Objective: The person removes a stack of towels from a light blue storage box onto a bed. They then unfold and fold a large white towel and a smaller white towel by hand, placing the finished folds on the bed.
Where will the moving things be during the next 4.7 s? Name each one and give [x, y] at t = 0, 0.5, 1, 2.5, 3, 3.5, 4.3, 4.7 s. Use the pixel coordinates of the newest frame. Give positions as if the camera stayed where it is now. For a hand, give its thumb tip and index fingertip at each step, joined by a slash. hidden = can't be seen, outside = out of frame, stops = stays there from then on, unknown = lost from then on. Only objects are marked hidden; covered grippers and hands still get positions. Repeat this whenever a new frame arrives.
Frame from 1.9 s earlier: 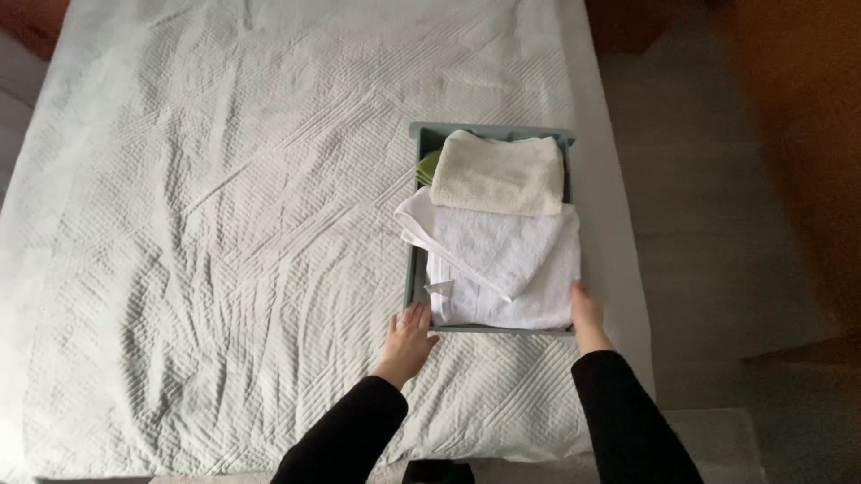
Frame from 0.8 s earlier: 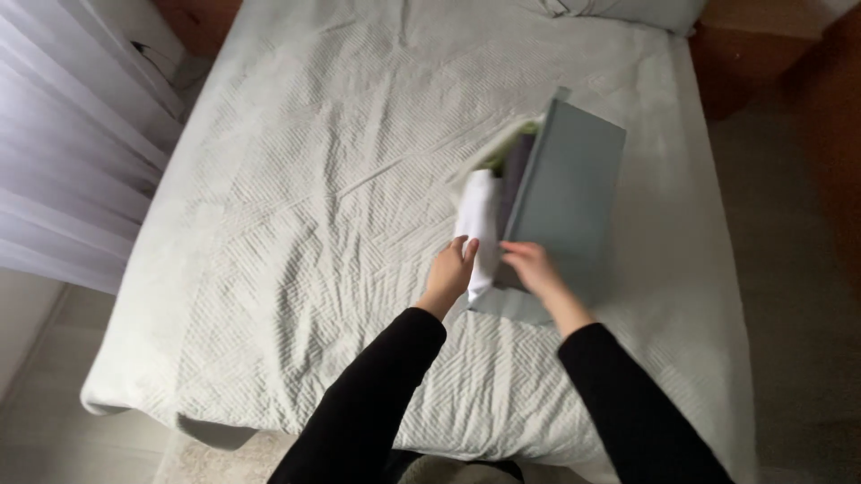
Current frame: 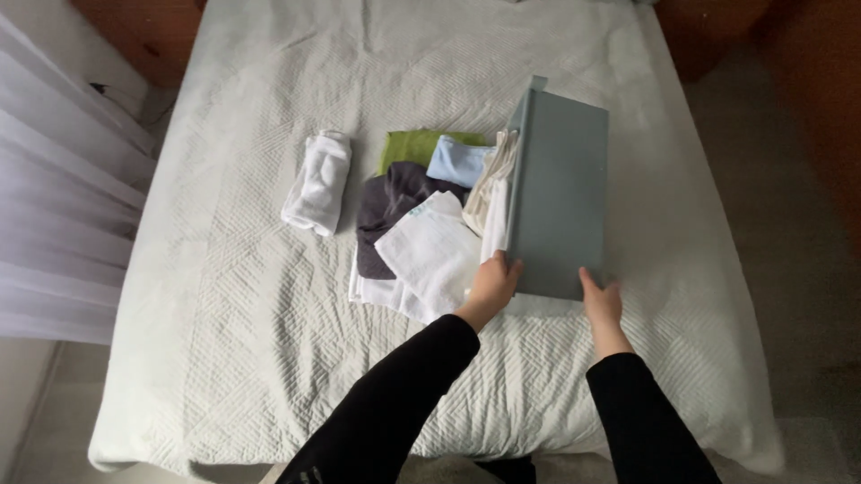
light blue storage box: [554, 195] [467, 195] [532, 117] [661, 237] [692, 214] [621, 46] [567, 80] [567, 80]
large white towel with round emblem: [496, 222] [496, 222] [496, 222] [496, 222] [496, 222] [496, 222] [505, 257] [502, 243]
left hand: [518, 261]/[507, 265] [394, 228]/[398, 255] [424, 171]/[425, 198] [708, 329]/[678, 317] [617, 246]/[642, 222] [537, 230]/[545, 193] [470, 283]/[453, 288] [495, 204]/[490, 218]
right hand: [582, 267]/[612, 279] [458, 262]/[483, 239] [477, 186]/[501, 132] [704, 278]/[726, 280] [752, 253]/[774, 248] [639, 101]/[653, 121] [542, 288]/[551, 283] [503, 245]/[524, 211]

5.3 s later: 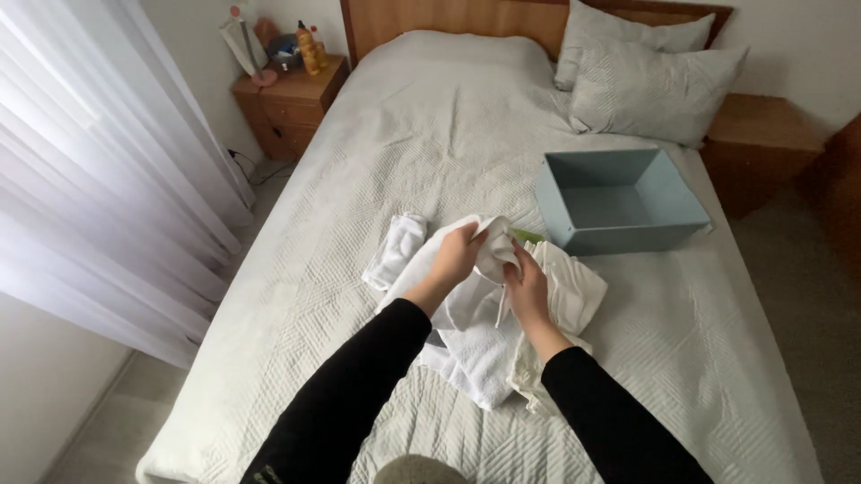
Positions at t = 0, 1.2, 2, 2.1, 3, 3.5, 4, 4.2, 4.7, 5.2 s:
large white towel with round emblem: [455, 262] [461, 302] [410, 318] [412, 314] [397, 239] [449, 262] [642, 329] [643, 342] [686, 377] [734, 246]
large folded cream cloth: [569, 285] [569, 285] [569, 285] [552, 258] [548, 208] stops
small cream towel: [535, 372] [535, 372] [531, 335] [536, 325] [504, 240] stops
left hand: [486, 232]/[483, 233] [431, 215]/[436, 210] [456, 371]/[456, 376] [458, 365]/[458, 371] [410, 277]/[410, 279] [490, 242]/[470, 240] [393, 320]/[385, 330] [519, 286]/[517, 245] [573, 366]/[557, 338] [610, 112]/[587, 106]
right hand: [508, 265]/[512, 241] [503, 279]/[507, 266] [531, 332]/[550, 345] [529, 317]/[547, 332] [468, 303]/[470, 282] [481, 254]/[475, 241] outside [726, 162]/[724, 149] outside outside

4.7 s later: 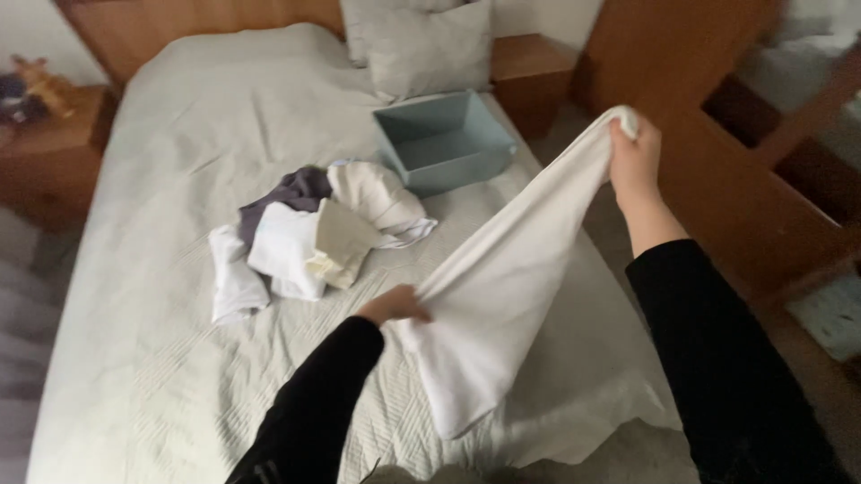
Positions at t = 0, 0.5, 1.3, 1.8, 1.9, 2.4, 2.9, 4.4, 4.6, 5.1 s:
large white towel with round emblem: [498, 296] [481, 180] [455, 255] [490, 266] [493, 248] [480, 215] [431, 245] [491, 265] [499, 239] [596, 248]
left hand: [434, 324]/[417, 304] [358, 94]/[336, 94] [431, 127]/[414, 85] [448, 240]/[437, 222] [405, 275]/[392, 256] [230, 238]/[235, 244] [192, 227]/[168, 240] [522, 143]/[520, 140] [519, 138]/[500, 148] [454, 303]/[452, 301]
right hand: [611, 121]/[613, 117] [748, 82]/[738, 83] [578, 107]/[587, 91] [549, 110]/[543, 95] [589, 77]/[589, 62] [668, 47]/[675, 34] [567, 151]/[616, 118] [505, 165]/[502, 162] [537, 120]/[536, 115] [719, 16]/[718, 16]

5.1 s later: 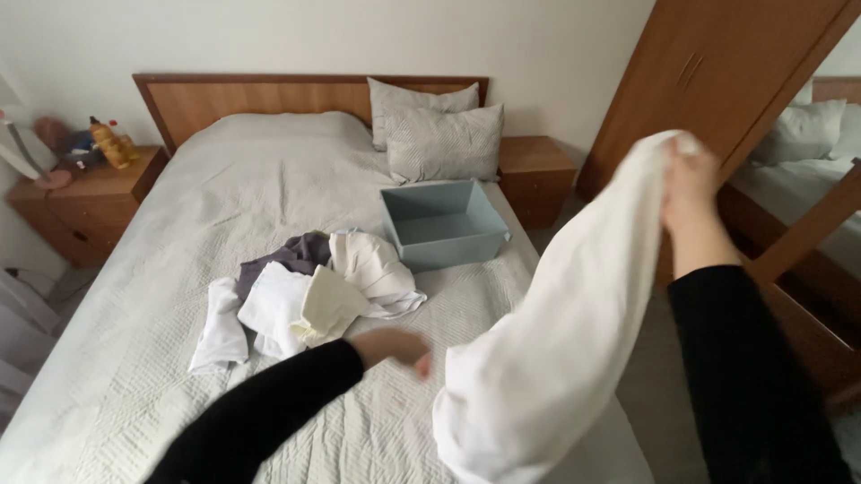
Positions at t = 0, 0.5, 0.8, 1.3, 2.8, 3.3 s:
large white towel with round emblem: [565, 336] [524, 320] [529, 311] [511, 303] [389, 259] [437, 277]
left hand: [424, 377]/[424, 375] [562, 222]/[550, 212] [551, 279]/[536, 268] [320, 300]/[325, 281] [96, 97]/[99, 85] [143, 146]/[157, 145]
right hand: [669, 140]/[669, 140] [564, 176]/[563, 173] [582, 140]/[582, 135] [707, 110]/[703, 110] [645, 98]/[642, 101] [710, 112]/[700, 116]

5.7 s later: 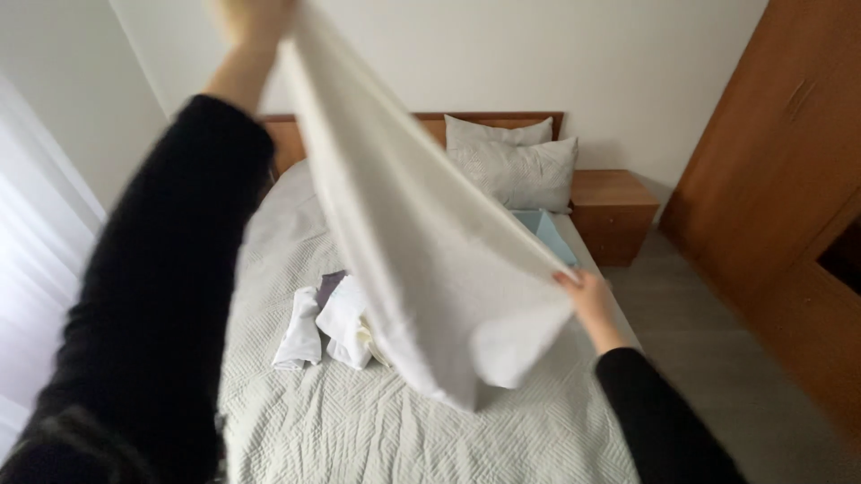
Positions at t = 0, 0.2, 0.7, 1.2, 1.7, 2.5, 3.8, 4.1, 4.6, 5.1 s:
large white towel with round emblem: [430, 249] [404, 261] [402, 292] [480, 206] [486, 285] [476, 456] [489, 471] [486, 465] [495, 466] [487, 461]
right hand: [553, 276]/[559, 283] [569, 282]/[580, 272] [645, 262]/[640, 267] [751, 118]/[743, 113] [761, 299]/[750, 287] outside outside outside [447, 465]/[449, 444] [430, 457]/[435, 435]

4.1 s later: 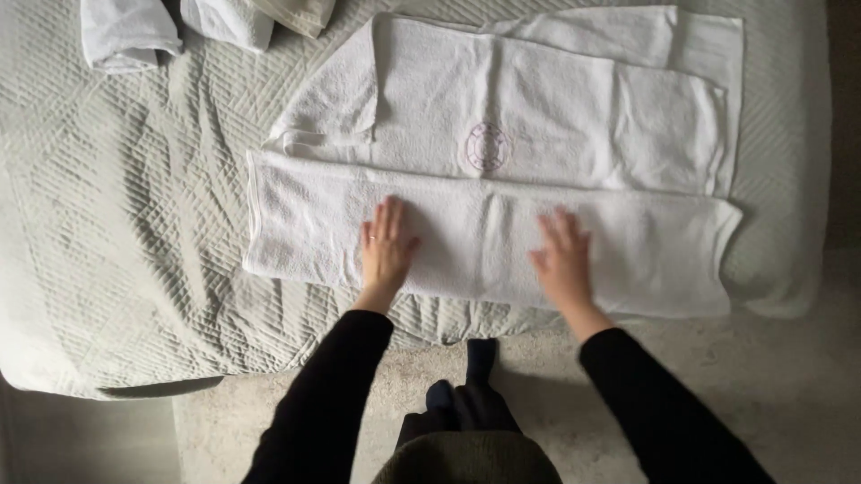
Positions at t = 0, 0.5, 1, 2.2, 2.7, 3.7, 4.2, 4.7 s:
large white towel with round emblem: [491, 181] [503, 181] [493, 179] [487, 162] [491, 159] [497, 214] [520, 128] [527, 123]
left hand: [416, 239]/[395, 202] [390, 184]/[392, 165] [301, 144]/[300, 140] [310, 148]/[281, 115] [382, 238]/[349, 194] [269, 312]/[275, 302] [247, 80]/[248, 63] [485, 145]/[474, 102]
right hand: [534, 250]/[543, 217] [434, 186]/[435, 159] [409, 178]/[413, 147] [671, 178]/[700, 142] [605, 244]/[624, 202] [740, 319]/[741, 306] [759, 89]/[804, 43] [487, 136]/[488, 96]

